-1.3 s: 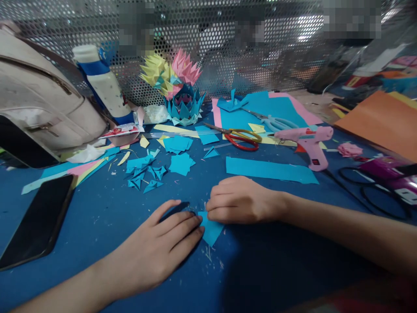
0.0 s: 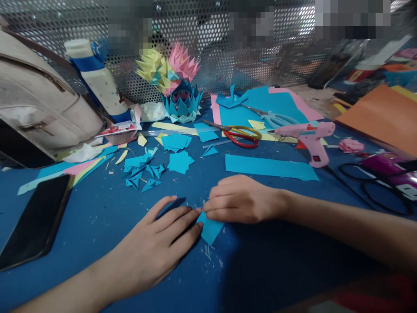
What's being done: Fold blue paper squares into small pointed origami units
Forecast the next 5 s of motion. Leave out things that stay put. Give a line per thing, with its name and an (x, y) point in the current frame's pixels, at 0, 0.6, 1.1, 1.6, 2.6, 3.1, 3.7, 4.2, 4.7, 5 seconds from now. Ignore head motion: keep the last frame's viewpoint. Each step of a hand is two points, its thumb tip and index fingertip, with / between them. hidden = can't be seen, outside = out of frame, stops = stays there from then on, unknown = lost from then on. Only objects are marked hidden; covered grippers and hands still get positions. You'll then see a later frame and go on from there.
small folded blue paper: (210, 227) (211, 228) (210, 230) (212, 227) (215, 234) (216, 236) (218, 240) (213, 235) (211, 228) (210, 229)
left hand: (187, 242)/(202, 226) (189, 241)/(209, 220) (183, 236)/(207, 220) (182, 239)/(210, 224) (188, 252)/(205, 243) (188, 253)/(204, 244) (191, 257)/(210, 243) (192, 259)/(209, 245) (190, 251)/(204, 234) (189, 253)/(202, 234)
right hand: (215, 214)/(210, 217) (216, 222)/(215, 221) (209, 224)/(204, 214) (218, 211)/(224, 215) (206, 222)/(210, 216) (209, 230)/(205, 222) (204, 228)/(201, 234) (206, 223)/(196, 214) (205, 219)/(205, 214) (208, 231)/(204, 225)

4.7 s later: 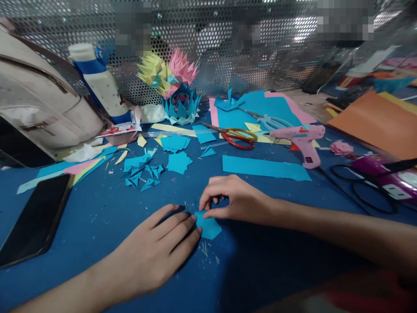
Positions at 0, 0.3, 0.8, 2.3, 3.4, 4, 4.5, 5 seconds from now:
left hand: (187, 247)/(201, 231) (187, 248)/(199, 231) (187, 247)/(201, 230) (187, 247)/(204, 227) (184, 239)/(199, 233) (191, 225)/(191, 234) (209, 275)/(215, 243) (207, 269)/(216, 239)
right hand: (202, 217)/(202, 212) (205, 228)/(202, 222) (210, 225)/(204, 224) (209, 227)/(205, 223) (203, 224)/(198, 213) (202, 217)/(197, 225) (204, 213)/(199, 209) (207, 222)/(208, 214)

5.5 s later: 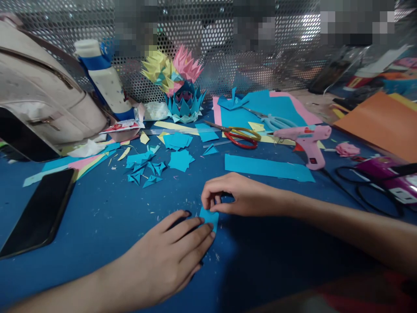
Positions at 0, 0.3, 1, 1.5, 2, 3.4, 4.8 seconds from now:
left hand: (205, 264)/(217, 237) (204, 261)/(217, 237) (200, 255)/(211, 233) (192, 247)/(206, 230) (191, 248)/(207, 230) (190, 248)/(207, 232) (186, 249)/(208, 231)
right hand: (213, 207)/(206, 211) (211, 210)/(205, 206) (211, 219)/(215, 220) (205, 218)/(208, 216) (203, 218)/(205, 215) (219, 221)/(207, 216) (232, 235)/(211, 221)

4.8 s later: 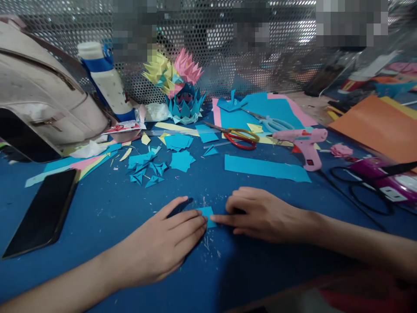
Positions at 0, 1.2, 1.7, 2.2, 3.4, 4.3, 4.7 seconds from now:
small folded blue paper: (207, 217) (207, 225) (205, 220) (208, 211) (200, 201) (202, 203) (203, 194)
left hand: (189, 247)/(210, 230) (189, 241)/(207, 234) (191, 241)/(209, 232) (183, 232)/(207, 221) (182, 216)/(203, 198) (183, 216)/(204, 195) (183, 224)/(208, 203)
right hand: (233, 233)/(213, 220) (227, 223)/(212, 219) (199, 210)/(199, 209) (206, 201)/(198, 198) (202, 202)/(200, 196) (205, 195)/(202, 196) (203, 189)/(191, 183)

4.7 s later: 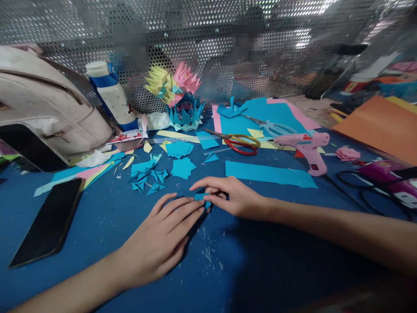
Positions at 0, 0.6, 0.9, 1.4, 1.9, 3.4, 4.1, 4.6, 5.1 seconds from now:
small folded blue paper: (203, 202) (203, 210) (204, 211) (203, 210) (202, 211) (206, 217) (206, 220) stops
left hand: (182, 233)/(207, 211) (188, 246)/(216, 230) (194, 253)/(214, 232) (187, 242)/(206, 225) (184, 233)/(199, 223) (186, 248)/(207, 234) (191, 244)/(203, 225) (193, 242)/(202, 220) (195, 243)/(202, 220)
right hand: (202, 197)/(190, 190) (204, 201)/(192, 196) (203, 203)/(190, 198) (203, 204)/(191, 200) (205, 203)/(197, 203) (206, 204)/(200, 203) (204, 207)/(202, 209) (207, 205)/(204, 218) (208, 210)/(200, 216)

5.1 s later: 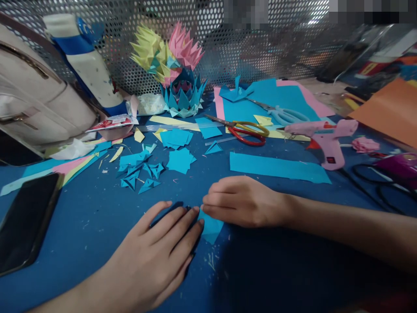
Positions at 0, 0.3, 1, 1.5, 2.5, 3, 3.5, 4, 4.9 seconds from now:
left hand: (196, 253)/(205, 224) (195, 253)/(204, 225) (197, 257)/(204, 223) (193, 257)/(202, 226) (190, 257)/(201, 236) (192, 256)/(202, 233) (194, 259)/(207, 231) (195, 263)/(213, 236) (202, 262)/(210, 218)
right hand: (213, 214)/(203, 219) (211, 211)/(207, 220) (210, 219)/(205, 212) (205, 204)/(216, 205) (203, 213)/(206, 214) (209, 217)/(221, 224) (220, 221)/(230, 221) (222, 213)/(214, 212) (212, 201)/(216, 203)

